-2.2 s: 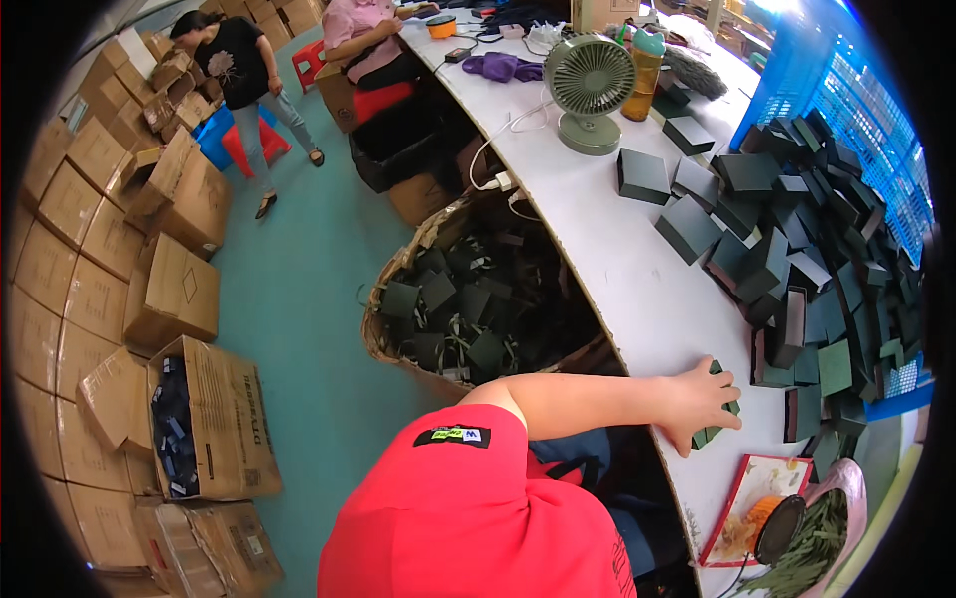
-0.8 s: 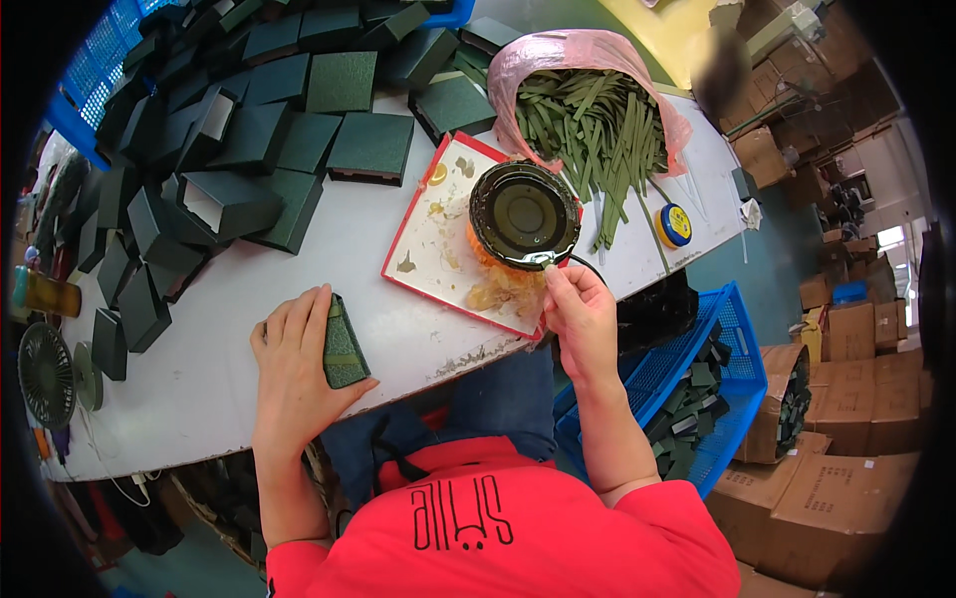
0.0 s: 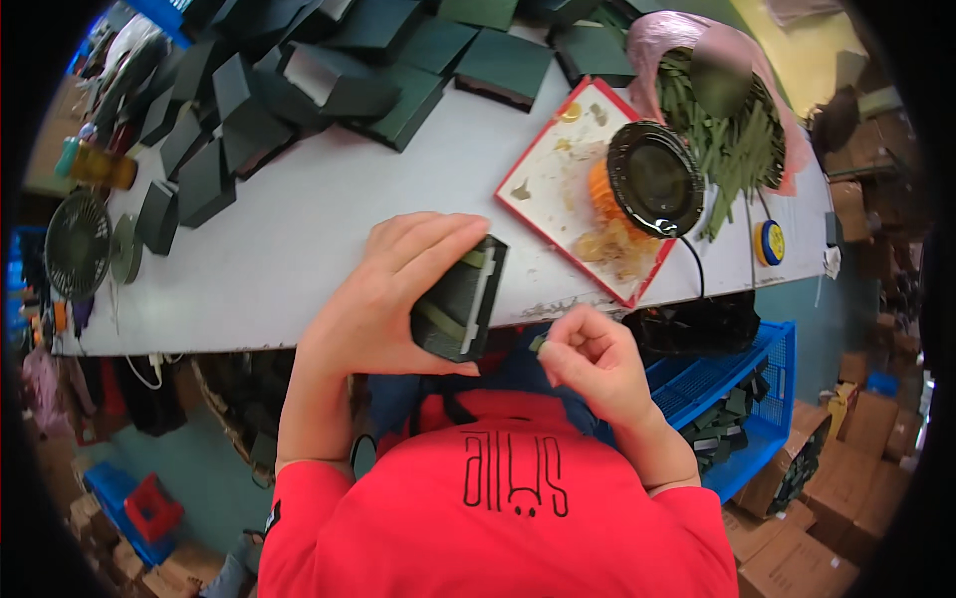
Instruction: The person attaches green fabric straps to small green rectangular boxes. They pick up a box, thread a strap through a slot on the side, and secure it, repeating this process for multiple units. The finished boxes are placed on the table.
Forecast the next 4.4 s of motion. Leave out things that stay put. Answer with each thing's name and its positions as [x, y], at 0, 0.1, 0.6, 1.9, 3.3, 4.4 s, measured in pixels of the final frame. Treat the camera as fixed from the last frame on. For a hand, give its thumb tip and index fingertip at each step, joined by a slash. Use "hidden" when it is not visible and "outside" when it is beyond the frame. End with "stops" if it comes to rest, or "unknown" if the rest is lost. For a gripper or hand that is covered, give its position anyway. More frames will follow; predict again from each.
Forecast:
dark green box: [457, 299] [460, 309] [470, 322] [473, 316] [455, 293] [459, 293]
green fabric strap: [538, 345] [509, 356] [491, 357] hidden [491, 311] [488, 310]
left hand: [466, 359]/[481, 229] [466, 368]/[489, 238] [477, 386]/[500, 249] [497, 378]/[509, 276] [465, 324]/[480, 233] [465, 325]/[479, 233]
right hand: [547, 351]/[552, 347] [516, 363]/[524, 360] [493, 356]/[504, 361] [493, 331]/[496, 333] [490, 326]/[503, 326] [487, 329]/[491, 327]

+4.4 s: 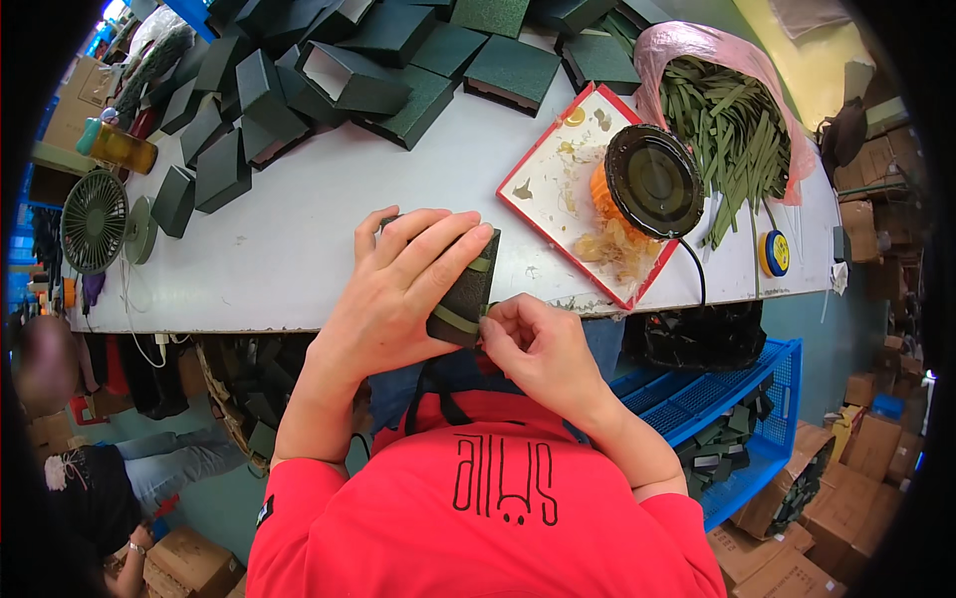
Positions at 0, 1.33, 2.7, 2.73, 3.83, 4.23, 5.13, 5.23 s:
dark green box: [462, 290] [464, 286] [458, 309] [459, 308] [488, 312] [499, 325] [502, 346] [502, 343]
green fabric strap: [490, 311] [494, 307] [583, 321] [586, 319] [585, 320] [566, 350] [529, 366] [529, 363]
left hand: [467, 323]/[484, 232] [473, 314]/[492, 232] [465, 359]/[473, 250] [466, 359]/[475, 250] [492, 367]/[516, 258] [498, 376]/[532, 265] [491, 382]/[545, 298] [491, 378]/[545, 290]
right hand: [488, 329]/[493, 328] [493, 319]/[503, 317] [681, 300]/[663, 276] [684, 298]/[667, 277] [660, 248]/[650, 262] [579, 316]/[576, 323] [532, 317]/[543, 331] [534, 311]/[536, 330]

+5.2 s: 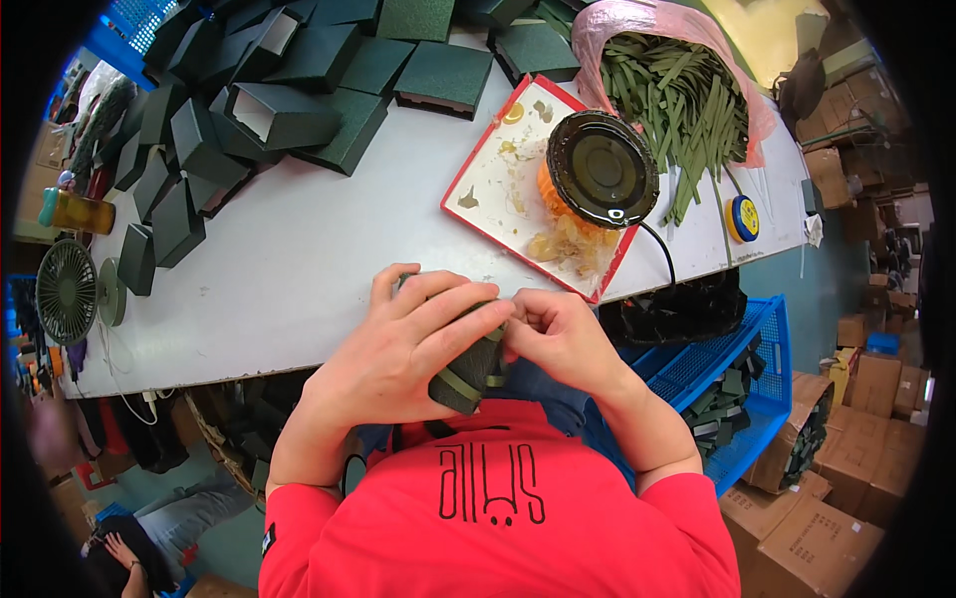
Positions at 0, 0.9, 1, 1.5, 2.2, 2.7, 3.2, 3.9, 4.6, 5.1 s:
dark green box: [468, 360] [444, 341] [442, 340] [440, 350] [448, 348] [423, 334] [436, 347] [435, 332] [181, 338] [257, 335]
dark green box: [178, 224] [178, 224] [178, 224] [178, 224] [178, 224] [178, 224] [178, 224] [178, 224] [178, 224] [195, 193]
green fabric strap: [500, 374] [518, 318] [514, 314] [492, 340] [481, 318] [511, 318] [489, 300] [488, 293] [287, 250] [280, 236]
left hand: [465, 394]/[501, 303] [457, 383]/[466, 274] [453, 379]/[464, 273] [452, 393]/[467, 280] [459, 382]/[477, 286] [446, 378]/[441, 262] [446, 373]/[456, 283] [444, 373]/[444, 267] [267, 321]/[225, 259] [207, 215]/[174, 188]
right hand: [497, 321]/[503, 339] [565, 280]/[555, 272] [562, 289]/[560, 273] [523, 348]/[493, 338] [482, 315]/[491, 308] [552, 368]/[557, 360] [467, 341]/[462, 318] [493, 336]/[493, 318] [689, 286]/[670, 285] [701, 249]/[707, 253]

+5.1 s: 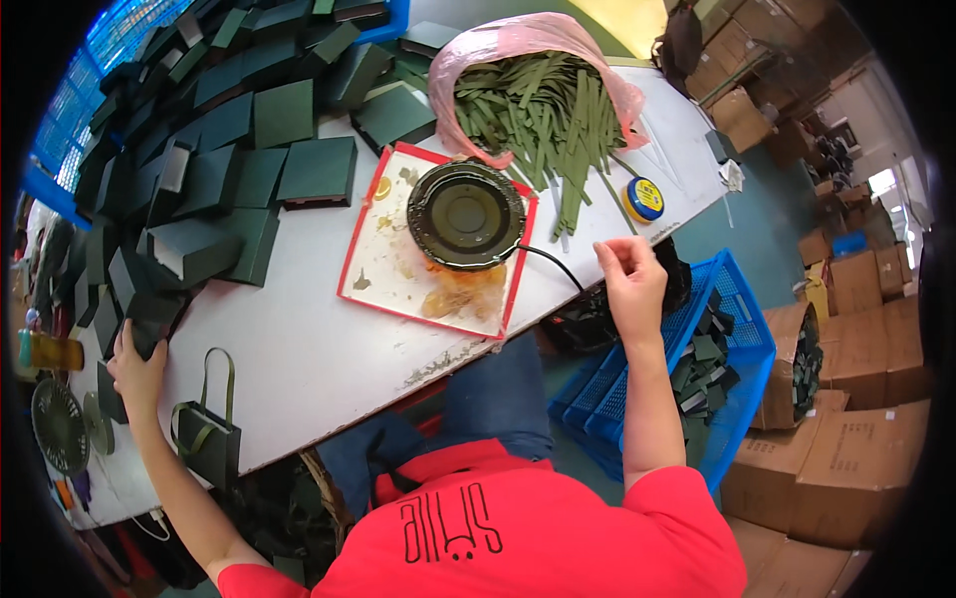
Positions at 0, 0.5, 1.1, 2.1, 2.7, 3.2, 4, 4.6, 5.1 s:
dark green box: [145, 326] [154, 341] [288, 372] [317, 372] [320, 372] [318, 372] [339, 379] [359, 405] [365, 411]
green fabric strap: hidden hidden [590, 177] [594, 218] [531, 284] [507, 273] [491, 333] [416, 420] [422, 430]
left hand: [160, 344]/[126, 323] [157, 359]/[134, 321] [283, 415]/[249, 329] [331, 411]/[311, 336] [332, 414]/[313, 336] [333, 415]/[313, 336] [368, 420]/[340, 333] [380, 445]/[365, 338] [379, 446]/[377, 348]
right hand: [599, 247]/[607, 248] [586, 249]/[582, 220] [585, 187]/[591, 188] [596, 218]/[587, 195] [534, 291]/[523, 280] [514, 260]/[509, 273] [494, 335]/[492, 340] [416, 423]/[436, 430] [414, 428]/[440, 432]

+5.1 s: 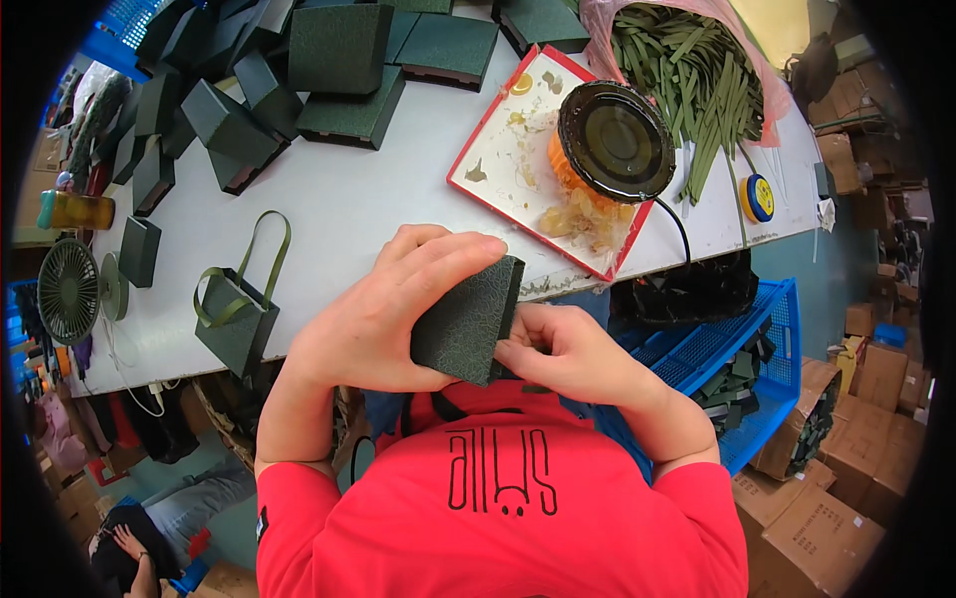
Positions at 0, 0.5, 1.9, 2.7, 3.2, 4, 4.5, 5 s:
dark green box: [466, 320] [460, 307] [432, 306] [476, 313] [481, 331] stops
green fabric strap: [500, 356] [509, 337] [559, 290] [576, 295] [576, 339] [530, 384] [525, 374] [527, 361]
left hand: [449, 363]/[495, 250] [446, 347]/[490, 245] [423, 352]/[442, 244] [455, 363]/[498, 261] [462, 381]/[509, 260] [465, 390]/[517, 270] [458, 383]/[517, 285] [460, 370]/[515, 271]
right hand: [495, 352]/[517, 364] [514, 310]/[500, 324] [670, 237]/[655, 237] [651, 200]/[642, 212] [592, 294]/[587, 300] [531, 309]/[549, 327] [530, 306]/[539, 336] [533, 291]/[522, 312]

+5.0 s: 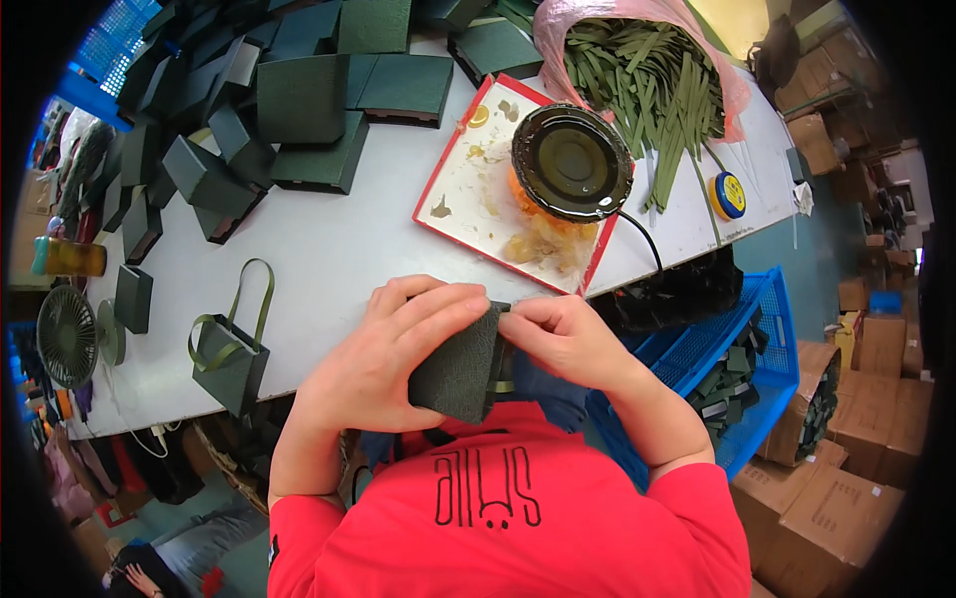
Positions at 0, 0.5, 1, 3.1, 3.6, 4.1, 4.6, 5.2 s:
dark green box: [457, 363] [336, 288] [310, 291] [348, 300] [416, 325] [428, 333] [423, 330] [415, 306]
green fabric strap: [505, 384] [404, 236] [284, 233] [343, 309] [404, 337] [416, 347] [416, 346] [410, 327]
green fabric strap: [707, 202] [707, 202] [703, 192] [625, 220] [476, 357] [452, 368] [459, 352] [470, 330]
left hand: [442, 398]/[480, 301] [367, 323]/[333, 241] [272, 294]/[254, 311] [360, 343]/[342, 242] [435, 380]/[426, 250] [438, 384]/[446, 263] [442, 373]/[438, 263] [445, 359]/[419, 238]
right hand: [504, 317]/[496, 338] [635, 247]/[633, 243] [718, 222]/[722, 230] [622, 220]/[617, 237] [490, 359]/[490, 369] [457, 368]/[470, 378] [466, 343]/[459, 365] [506, 323]/[493, 333]

